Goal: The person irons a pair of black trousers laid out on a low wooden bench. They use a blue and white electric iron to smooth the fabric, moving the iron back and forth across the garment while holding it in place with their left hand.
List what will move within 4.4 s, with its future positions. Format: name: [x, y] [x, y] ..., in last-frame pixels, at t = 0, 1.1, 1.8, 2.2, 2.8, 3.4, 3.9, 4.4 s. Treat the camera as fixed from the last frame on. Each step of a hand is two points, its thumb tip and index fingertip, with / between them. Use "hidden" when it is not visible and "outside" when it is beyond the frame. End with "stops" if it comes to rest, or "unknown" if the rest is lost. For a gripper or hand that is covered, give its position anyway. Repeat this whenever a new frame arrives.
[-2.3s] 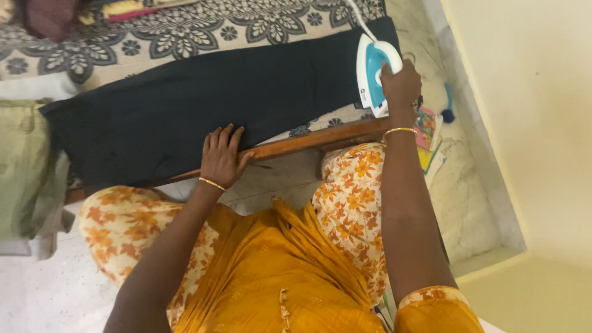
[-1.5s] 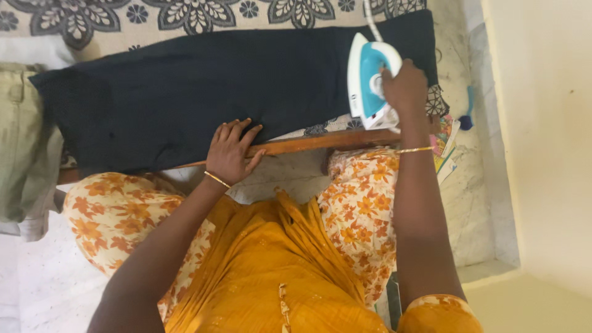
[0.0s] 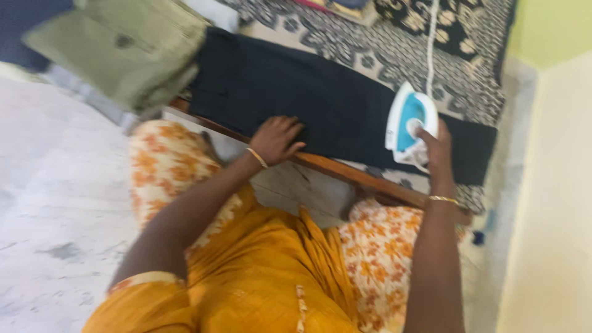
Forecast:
blue and white electric iron: [410, 125] [337, 102] [397, 108] [412, 124] [443, 131] [440, 129] [405, 110] [404, 107]
left hand: [303, 145]/[300, 123] [280, 122]/[272, 120] [281, 115]/[276, 112] [283, 117]/[280, 115] [284, 117]/[280, 116] [282, 120]/[278, 119] stops
right hand: [419, 131]/[423, 122] [341, 105]/[354, 93] [407, 112]/[419, 105] [424, 134]/[441, 124] [460, 141]/[471, 134] [454, 133]/[465, 127] [417, 111]/[434, 108] [416, 107]/[433, 101]

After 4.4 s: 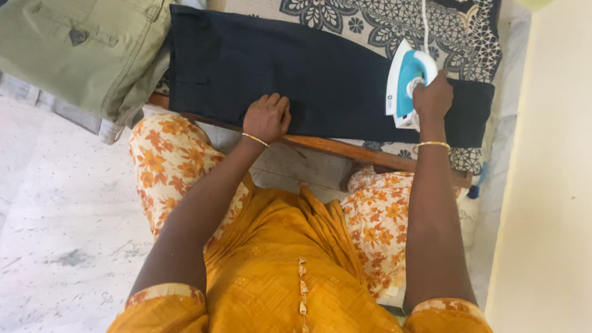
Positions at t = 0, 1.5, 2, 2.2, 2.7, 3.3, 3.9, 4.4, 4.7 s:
blue and white electric iron: [408, 84] [375, 108] [377, 112] [378, 109] [376, 101] [380, 95] [244, 53] [297, 78] [310, 88]
left hand: [287, 110]/[284, 108] [292, 112]/[293, 103] [265, 94]/[242, 66] [248, 72]/[220, 39] [225, 43]/[211, 8] [232, 66]/[215, 22] [218, 112]/[192, 43] [214, 108]/[196, 46] [213, 105]/[197, 45]
right hand: [421, 83]/[438, 75] [381, 107]/[395, 101] [383, 110]/[396, 103] [385, 109]/[398, 102] [384, 106]/[395, 96] [391, 100]/[401, 88] [254, 55]/[259, 36] [311, 79]/[309, 54] [327, 86]/[320, 63]

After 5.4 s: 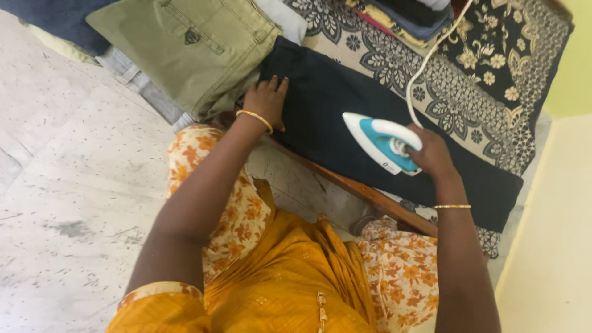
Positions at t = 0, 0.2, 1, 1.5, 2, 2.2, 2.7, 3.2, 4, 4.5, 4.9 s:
blue and white electric iron: [384, 143] [373, 129] [388, 136] [352, 102] [480, 221] [460, 199] [388, 160] [495, 200] [416, 155] [473, 180] [459, 170]
left hand: [282, 133]/[284, 77] [285, 126]/[284, 72] [288, 123]/[292, 70] [301, 118]/[295, 65] [315, 126]/[316, 77] [328, 136]/[329, 91] [321, 118]/[318, 83] [313, 120]/[307, 88] [308, 114]/[307, 87] [304, 113]/[301, 90] [301, 113]/[297, 90]
right hand: [405, 148]/[405, 128] [397, 132]/[395, 116] [408, 141]/[410, 129] [372, 110]/[375, 96] [488, 218]/[502, 221] [467, 201]/[476, 200] [393, 172]/[405, 140] [504, 200]/[529, 188] [419, 161]/[436, 134] [481, 180]/[505, 167] [468, 165]/[497, 155]

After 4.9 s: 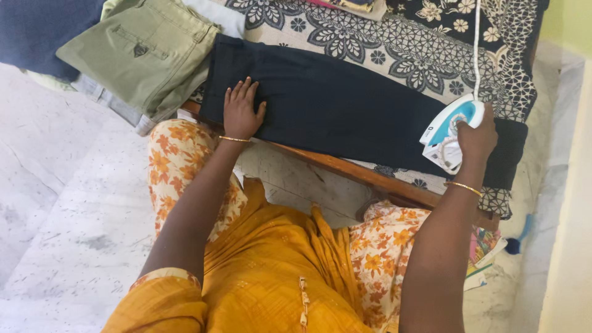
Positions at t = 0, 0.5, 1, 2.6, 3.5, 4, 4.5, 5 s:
blue and white electric iron: [451, 130] [445, 131] [442, 128] [341, 97] [379, 138] [375, 132] [378, 121] [492, 158]
left hand: [263, 103]/[255, 82] [266, 105]/[256, 83] [267, 105]/[258, 83] [281, 105]/[273, 86] outside [312, 126]/[307, 98] [313, 151]/[316, 120] [314, 154]/[316, 123]
right hand: [459, 122]/[491, 104] [454, 121]/[482, 104] [454, 116]/[482, 101] [349, 97]/[355, 65] [388, 143]/[393, 109] [381, 135]/[393, 104] [387, 124]/[397, 95] [505, 160]/[528, 144]

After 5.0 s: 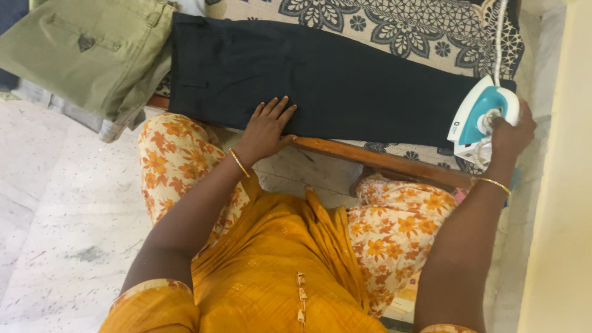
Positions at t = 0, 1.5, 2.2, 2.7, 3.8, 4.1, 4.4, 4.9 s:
blue and white electric iron: [481, 118] [463, 111] [463, 113] [437, 111] [471, 117] [467, 116] [459, 113] [455, 109]
left hand: [296, 139]/[294, 105] [303, 128]/[298, 99] [242, 56]/[223, 31] [258, 64]/[234, 27] [303, 115]/[291, 83] stops
right hand: [494, 119]/[517, 99] [473, 108]/[496, 90] [474, 112]/[498, 90] [447, 105]/[467, 84] [486, 113]/[511, 95] [478, 109]/[504, 95] [471, 107]/[496, 93] [466, 102]/[490, 88]

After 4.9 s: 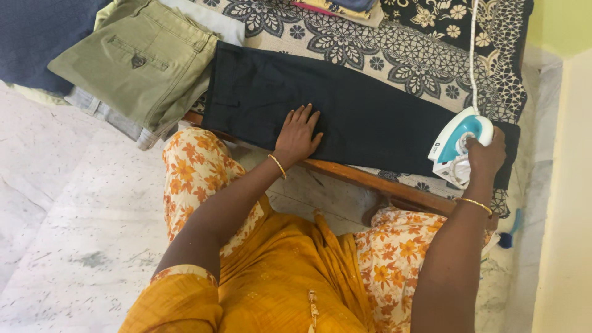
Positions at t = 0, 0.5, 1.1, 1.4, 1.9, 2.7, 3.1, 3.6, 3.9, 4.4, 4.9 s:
blue and white electric iron: [459, 145] [452, 139] [450, 139] [450, 139] [447, 138] [443, 135] [442, 138] [441, 136] [440, 138] stops
left hand: [321, 134]/[316, 111] [321, 135]/[317, 111] [321, 134]/[317, 111] [322, 135]/[318, 111] [322, 135]/[318, 112] [321, 135]/[318, 112] [321, 135]/[317, 112] [331, 137]/[328, 108] [369, 177]/[383, 142] [334, 137]/[327, 103] [333, 137]/[326, 107]
right hand: [469, 140]/[491, 128] [461, 133]/[482, 122] [459, 134]/[483, 120] [458, 134]/[483, 121] [456, 132]/[477, 119] [452, 129]/[472, 117] [451, 131]/[475, 118] [451, 132]/[471, 117] [448, 136]/[470, 118] [447, 136]/[466, 119] [445, 136]/[465, 119]

